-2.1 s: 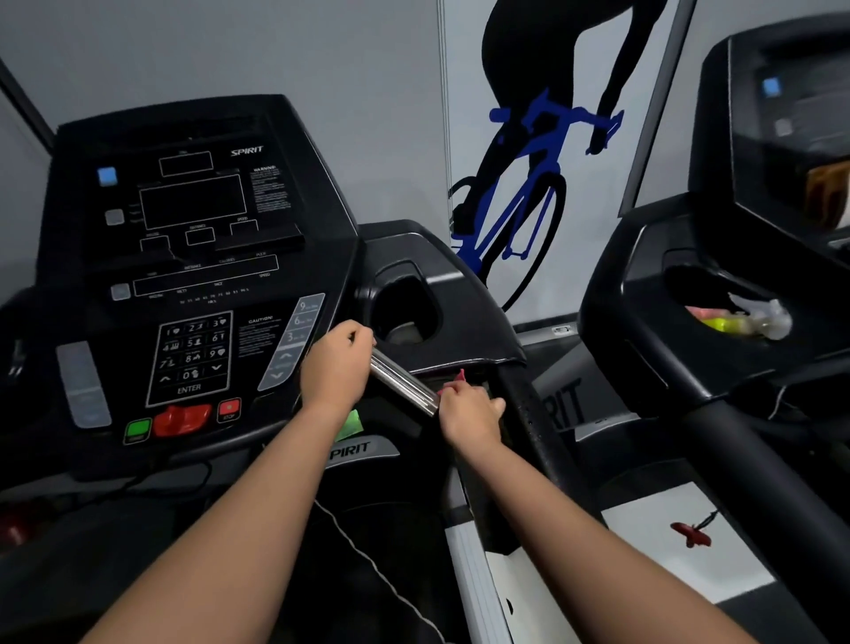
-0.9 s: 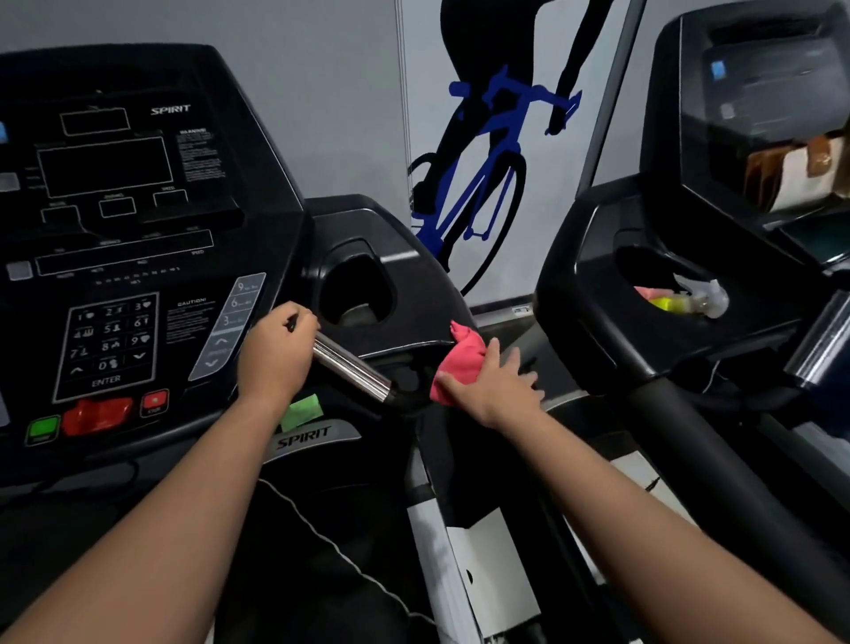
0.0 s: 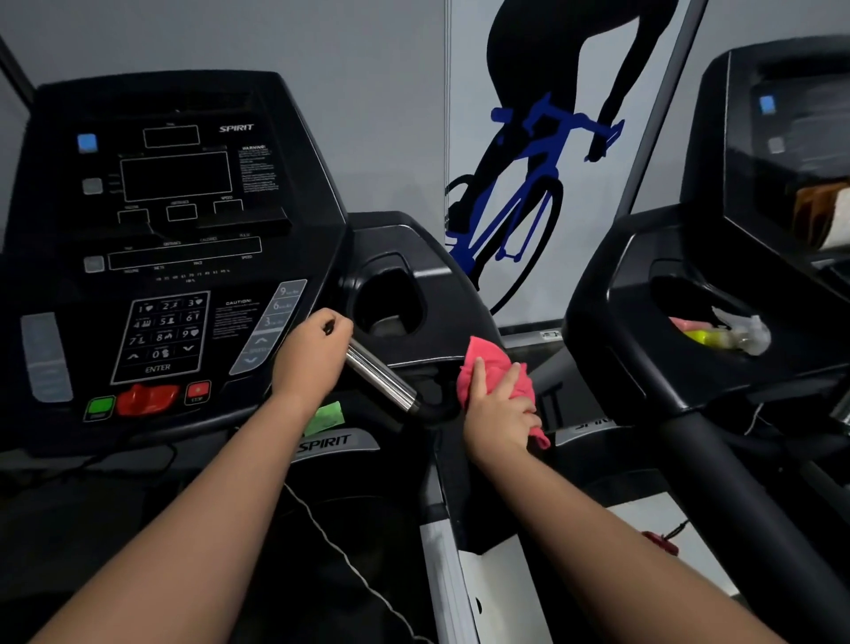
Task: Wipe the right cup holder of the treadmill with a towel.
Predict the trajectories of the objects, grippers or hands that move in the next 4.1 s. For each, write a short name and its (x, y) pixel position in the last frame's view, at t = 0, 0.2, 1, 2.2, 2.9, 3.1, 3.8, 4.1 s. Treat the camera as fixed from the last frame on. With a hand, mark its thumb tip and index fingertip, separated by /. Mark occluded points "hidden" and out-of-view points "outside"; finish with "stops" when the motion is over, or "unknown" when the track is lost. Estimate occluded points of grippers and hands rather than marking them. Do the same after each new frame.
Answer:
pink towel: (491, 373) (480, 361) (474, 378) (479, 360) (484, 372) (476, 364) (480, 369) (472, 363)
left hand: (339, 322)/(355, 334) (341, 322)/(353, 335) (346, 321)/(358, 340) (355, 308)/(348, 327) stops
right hand: (488, 407)/(482, 353) (465, 402)/(498, 327) (463, 408)/(494, 353) (453, 376)/(493, 363) (494, 394)/(507, 354) (460, 390)/(514, 338) (486, 403)/(507, 350) (462, 394)/(508, 328)

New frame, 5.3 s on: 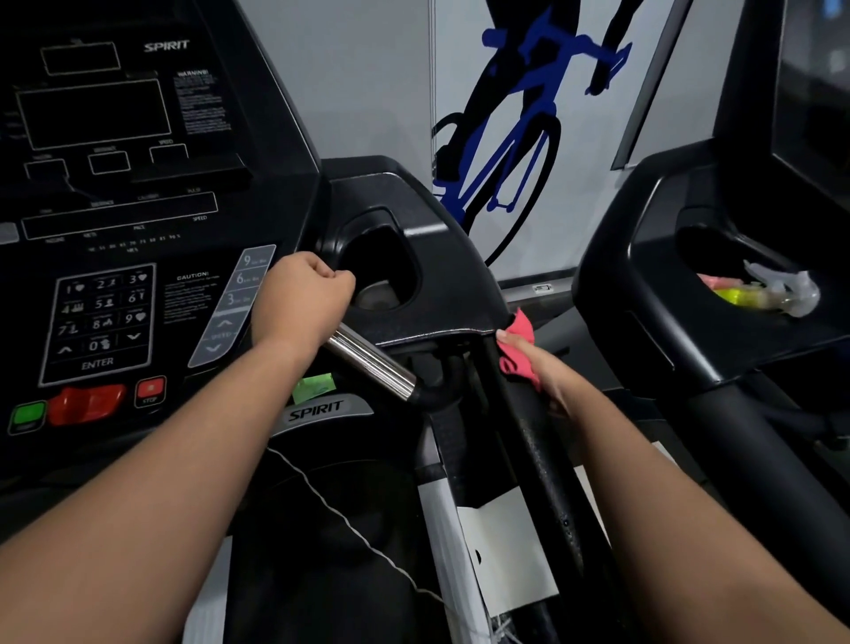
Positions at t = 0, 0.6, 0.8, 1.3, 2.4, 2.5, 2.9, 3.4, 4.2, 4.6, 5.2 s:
pink towel: (518, 345) (521, 350) (538, 380) (497, 337) (490, 358) (487, 343) (500, 372) (492, 350) (491, 354) (511, 388) (515, 384)
right hand: (490, 337)/(480, 357) (509, 313)/(495, 345) (503, 337)/(508, 366) (480, 383)/(513, 331) (478, 390)/(519, 343) (469, 371)/(513, 324) (480, 420)/(527, 355) (473, 380)/(486, 367) (490, 387)/(516, 321) (495, 444)/(532, 374) (494, 437)/(542, 382)

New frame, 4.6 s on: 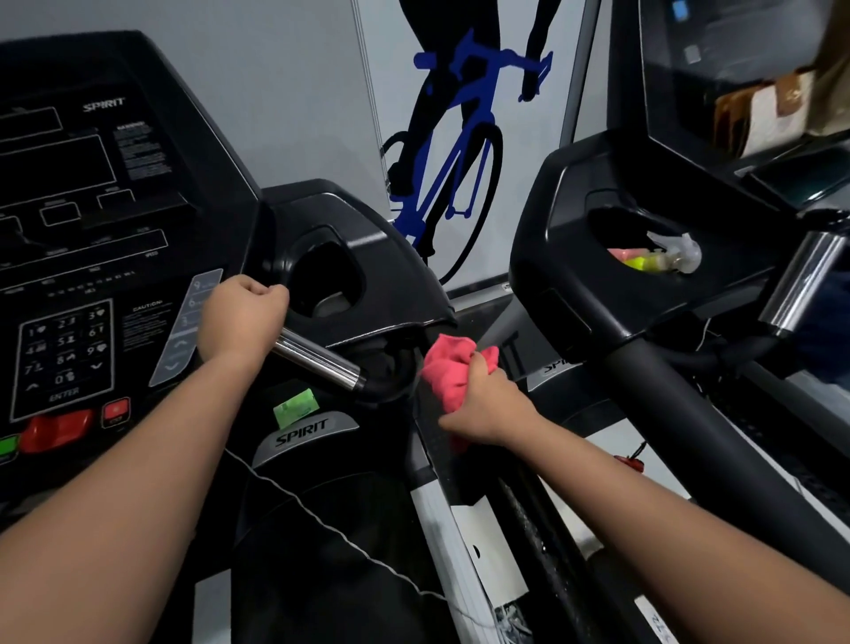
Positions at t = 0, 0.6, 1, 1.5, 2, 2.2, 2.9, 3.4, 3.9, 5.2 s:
pink towel: (453, 369) (456, 365) (438, 338) (454, 370) (435, 329) (441, 352) (458, 335) (448, 353) (480, 377) (443, 386)
right hand: (442, 420)/(472, 355) (441, 415)/(481, 361) (417, 370)/(440, 336) (447, 418)/(484, 349) (411, 355)/(450, 316) (430, 399)/(471, 330) (425, 348)/(437, 362) (418, 382)/(462, 341) (446, 393)/(454, 396) (471, 430)/(452, 378)

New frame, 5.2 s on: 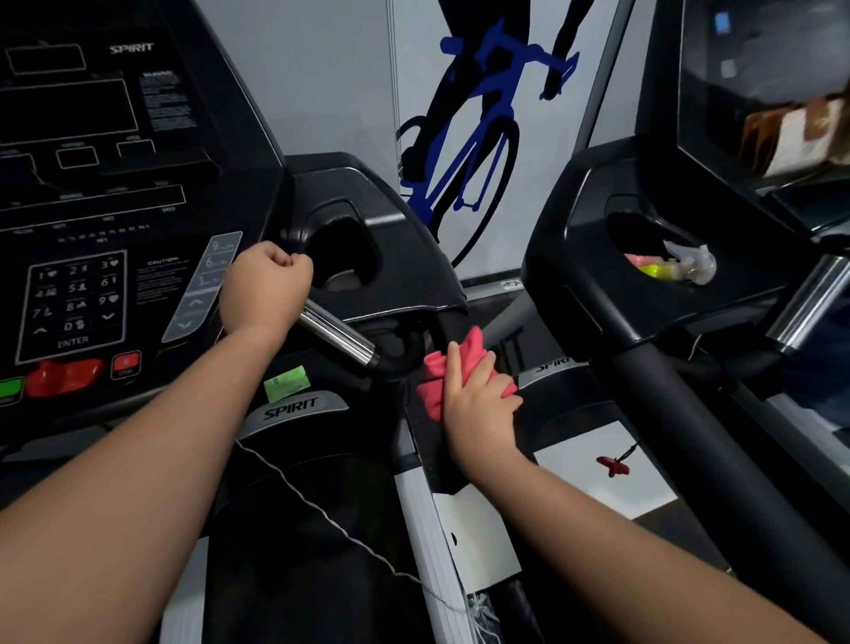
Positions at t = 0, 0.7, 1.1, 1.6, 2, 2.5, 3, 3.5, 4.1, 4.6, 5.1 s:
pink towel: (452, 372) (462, 370) (454, 354) (502, 367) (450, 337) (460, 341) (456, 348) (482, 350) (454, 342) (481, 376) (452, 334)
left hand: (293, 260)/(293, 277) (299, 260)/(295, 281) (298, 260)/(294, 281) (297, 257)/(294, 277) (301, 258)/(298, 280) (423, 358)/(398, 325) (397, 356)/(396, 357) (398, 355)/(398, 358) (401, 360)/(398, 358) (403, 353)/(403, 350) (404, 352)/(401, 353)
right hand: (476, 416)/(461, 364) (435, 416)/(429, 370) (446, 393)/(471, 328) (486, 367)/(468, 403) (425, 379)/(477, 335) (445, 384)/(482, 356) (438, 387)/(477, 355) (448, 363)/(457, 365) (435, 372)/(471, 336) (456, 417)/(486, 396) (425, 367)/(457, 332)

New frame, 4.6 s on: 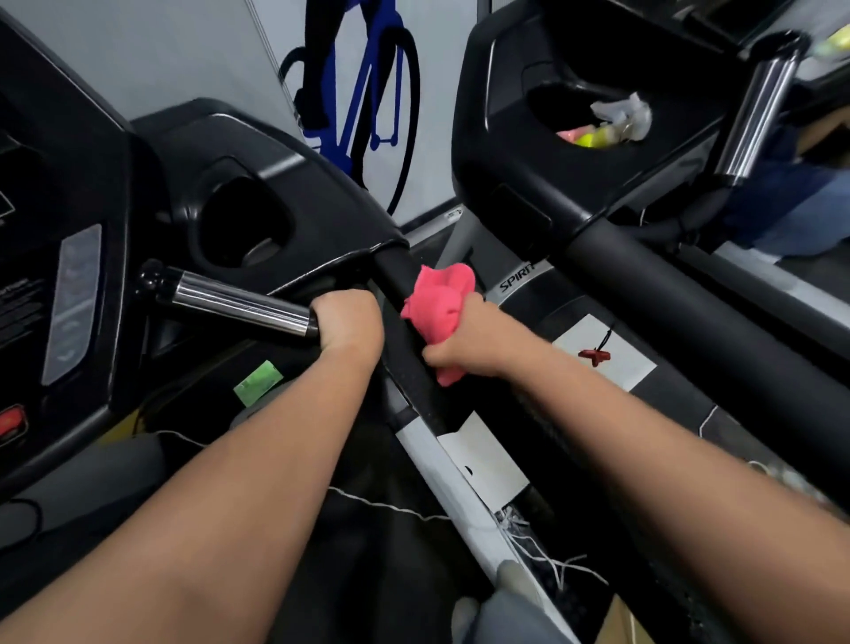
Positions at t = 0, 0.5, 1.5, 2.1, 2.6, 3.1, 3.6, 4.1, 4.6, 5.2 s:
pink towel: (440, 307) (396, 272) (423, 304) (441, 282) (467, 316) (404, 277) (459, 320) (430, 323) (462, 301) (456, 305)
left hand: (350, 310)/(351, 307) (352, 308)/(349, 311) (347, 322)/(345, 320) (347, 314)/(347, 315) (345, 313)/(342, 309) (353, 318)/(348, 317) (358, 322)/(349, 320) (362, 315)/(352, 320) stops
right hand: (425, 358)/(451, 326) (376, 316)/(402, 269) (426, 363)/(440, 277) (415, 283)/(412, 327) (439, 346)/(475, 321) (408, 338)/(399, 250) (437, 346)/(449, 312) (433, 383)/(421, 299) (443, 308)/(439, 328) (433, 351)/(462, 299)

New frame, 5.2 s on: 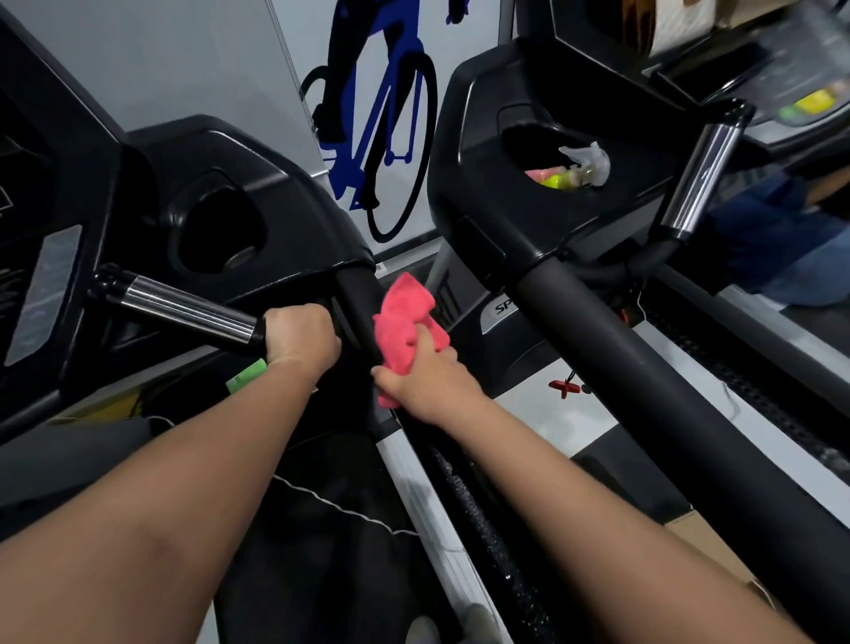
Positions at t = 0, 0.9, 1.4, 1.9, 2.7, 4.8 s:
pink towel: (404, 328) (416, 377) (422, 369) (415, 348) (408, 376) (459, 409)
left hand: (325, 330)/(310, 330) (397, 322)/(376, 353) (392, 347)/(399, 361) (388, 349)/(390, 366) (406, 331)/(391, 349) (412, 321)/(356, 340)
right hand: (372, 370)/(414, 322) (395, 426)/(431, 356) (387, 436)/(421, 351) (379, 408)/(427, 325) (390, 432)/(402, 342) (421, 385)/(415, 404)

